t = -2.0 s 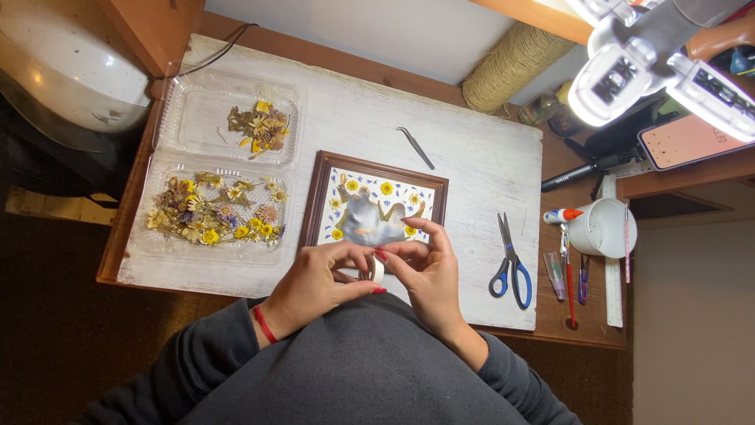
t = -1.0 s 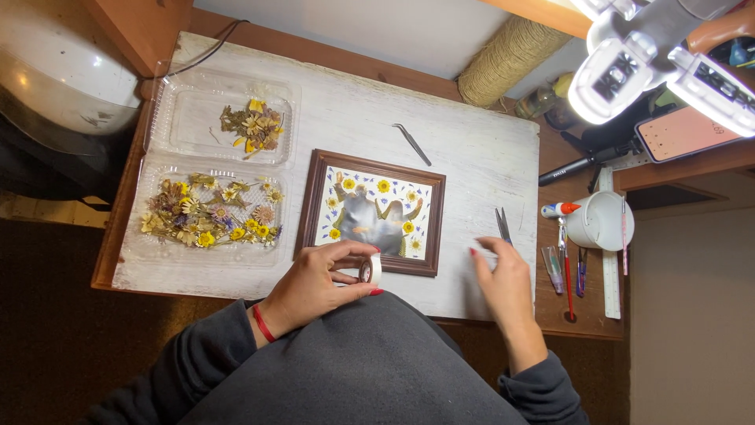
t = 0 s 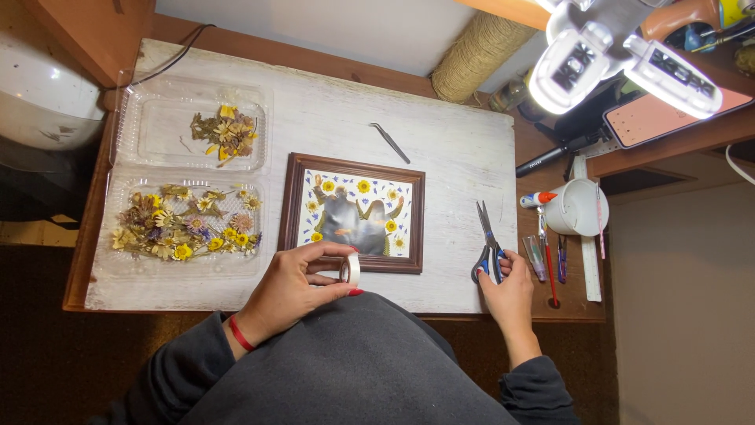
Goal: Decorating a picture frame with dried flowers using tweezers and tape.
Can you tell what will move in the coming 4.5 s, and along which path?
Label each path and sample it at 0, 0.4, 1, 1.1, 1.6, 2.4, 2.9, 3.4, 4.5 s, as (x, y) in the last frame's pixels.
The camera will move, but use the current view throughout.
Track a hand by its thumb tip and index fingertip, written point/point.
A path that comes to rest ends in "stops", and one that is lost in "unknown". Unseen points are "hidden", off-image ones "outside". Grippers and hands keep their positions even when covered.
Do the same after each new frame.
blue-handled scissors: (491, 246) (493, 245) (423, 284) (422, 285) (415, 282) (407, 276) stops
left hand: (352, 290)/(356, 253) (350, 287)/(354, 249) (351, 292)/(357, 254) (351, 293)/(357, 256) (353, 297)/(361, 259) (351, 301)/(359, 266) (353, 302)/(361, 267) (355, 304)/(361, 270) (347, 303)/(357, 264)
right hand: (483, 270)/(507, 252) (496, 269)/(520, 247) (456, 296)/(444, 265) (455, 295)/(441, 266) (457, 296)/(443, 265) (451, 289)/(432, 258) (453, 290)/(434, 260) (453, 291)/(434, 262) (445, 293)/(425, 266)

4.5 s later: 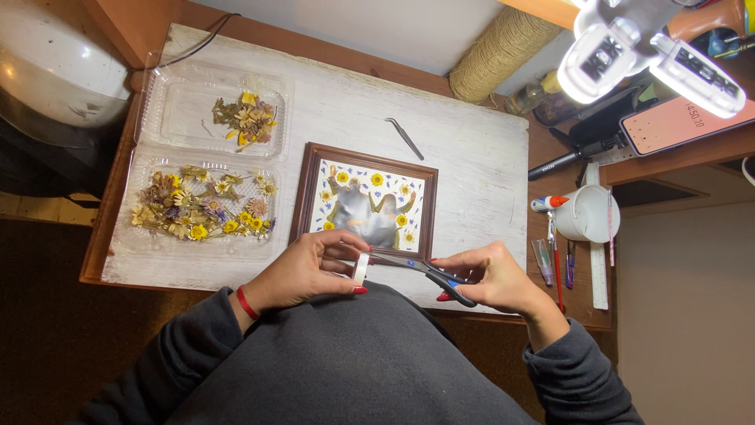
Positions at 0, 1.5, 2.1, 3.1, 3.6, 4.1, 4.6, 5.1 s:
white tape roll: (360, 269) (362, 275) (325, 130) (334, 115) stops
blue-handled scissors: (423, 268) (417, 267) (504, 237) (490, 240) (502, 243) stops
small piece of tape: hidden hidden hidden (366, 106) (395, 184) (399, 210) (395, 213) (420, 211)
left hand: (358, 291)/(370, 253) (361, 294)/(374, 253) (338, 145)/(339, 106) (348, 108)/(363, 107) (375, 197)/(396, 174) (344, 244)/(391, 211) (339, 252)/(387, 226) (345, 263)/(399, 205)
right hand: (454, 288)/(435, 261) (448, 288)/(428, 262) (499, 262)/(511, 239) (489, 255)/(499, 242) (414, 201)/(407, 187) (404, 228)/(441, 205) (406, 236)/(433, 216) (433, 221)/(456, 205)

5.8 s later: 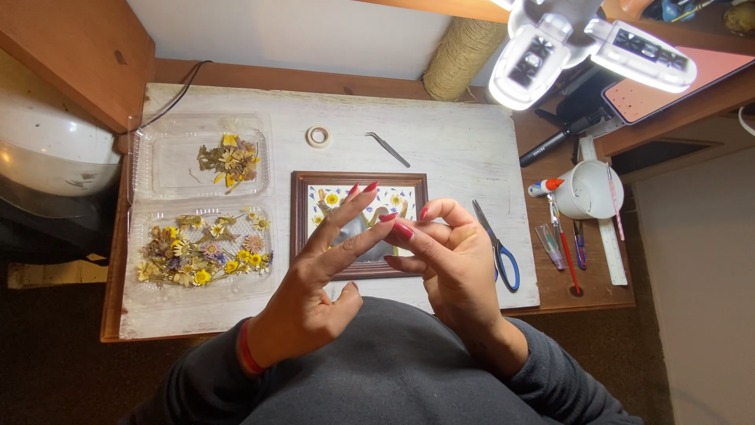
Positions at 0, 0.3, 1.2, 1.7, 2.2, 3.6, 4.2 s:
small piece of tape: (394, 220) (393, 220) (381, 210) hidden hidden (368, 218) (375, 218)
left hand: (345, 290)/(392, 226) (344, 292)/(391, 227) (345, 296)/(383, 223) (334, 283)/(370, 211) (287, 271)/(315, 197) (319, 299)/(358, 218) (316, 304)/(360, 226)
right hand: (416, 227)/(423, 212) (414, 227)/(425, 215) (436, 220)/(449, 211) (473, 234)/(472, 227) (441, 220)/(433, 216) (392, 231)/(367, 214) (387, 231)/(383, 220)

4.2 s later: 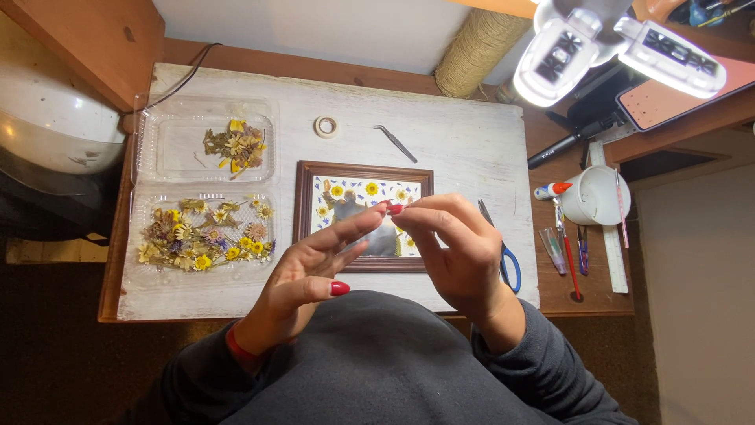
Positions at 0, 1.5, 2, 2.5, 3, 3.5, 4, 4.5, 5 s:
curved metal tweezers: (398, 143) (398, 143) (398, 143) (398, 143) (398, 143) (383, 129) (372, 153) (404, 163) (385, 157)
left hand: (327, 293)/(374, 218) (332, 292)/(374, 218) (348, 295)/(378, 216) (313, 236)/(342, 188) (282, 199)/(303, 170) (322, 213)/(314, 170) (314, 187)/(315, 150) (242, 147)/(309, 132) (343, 217)/(337, 173)
right hand: (402, 225)/(400, 213) (394, 226)/(391, 216) (390, 227)/(387, 215) (379, 241)/(384, 236) (400, 148)/(408, 141) (395, 141)/(402, 133) (391, 168)/(379, 157) (409, 161)/(401, 160) (411, 143)/(398, 148)

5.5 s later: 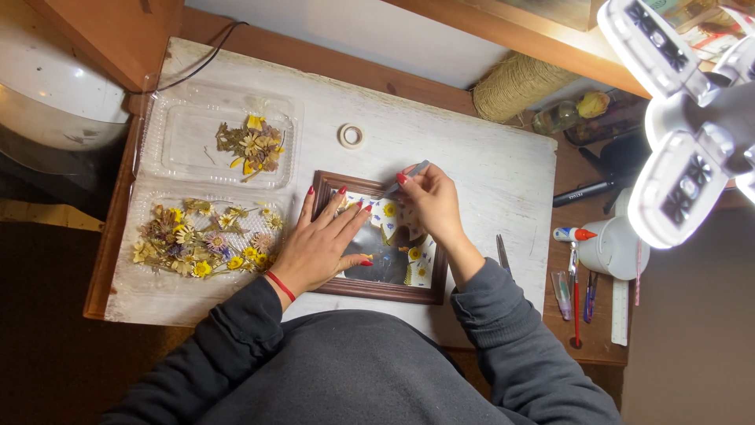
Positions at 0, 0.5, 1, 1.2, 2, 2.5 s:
curved metal tweezers: (405, 178) (390, 180) (389, 182) (399, 175) (410, 161) (422, 183)
tiny blue dried petal: hidden (367, 203) (367, 204) (370, 199) (385, 177) (385, 176)
left hand: (370, 263)/(366, 209) (370, 262)/(367, 209) (367, 263)/(364, 211) (359, 259)/(355, 206) (342, 254)/(342, 205) (281, 210)/(345, 195)
right hand: (405, 178)/(404, 175) (391, 180)/(396, 177) (389, 180)/(394, 179) (399, 176)/(402, 175) (414, 161)/(418, 159) (430, 177)/(425, 180)

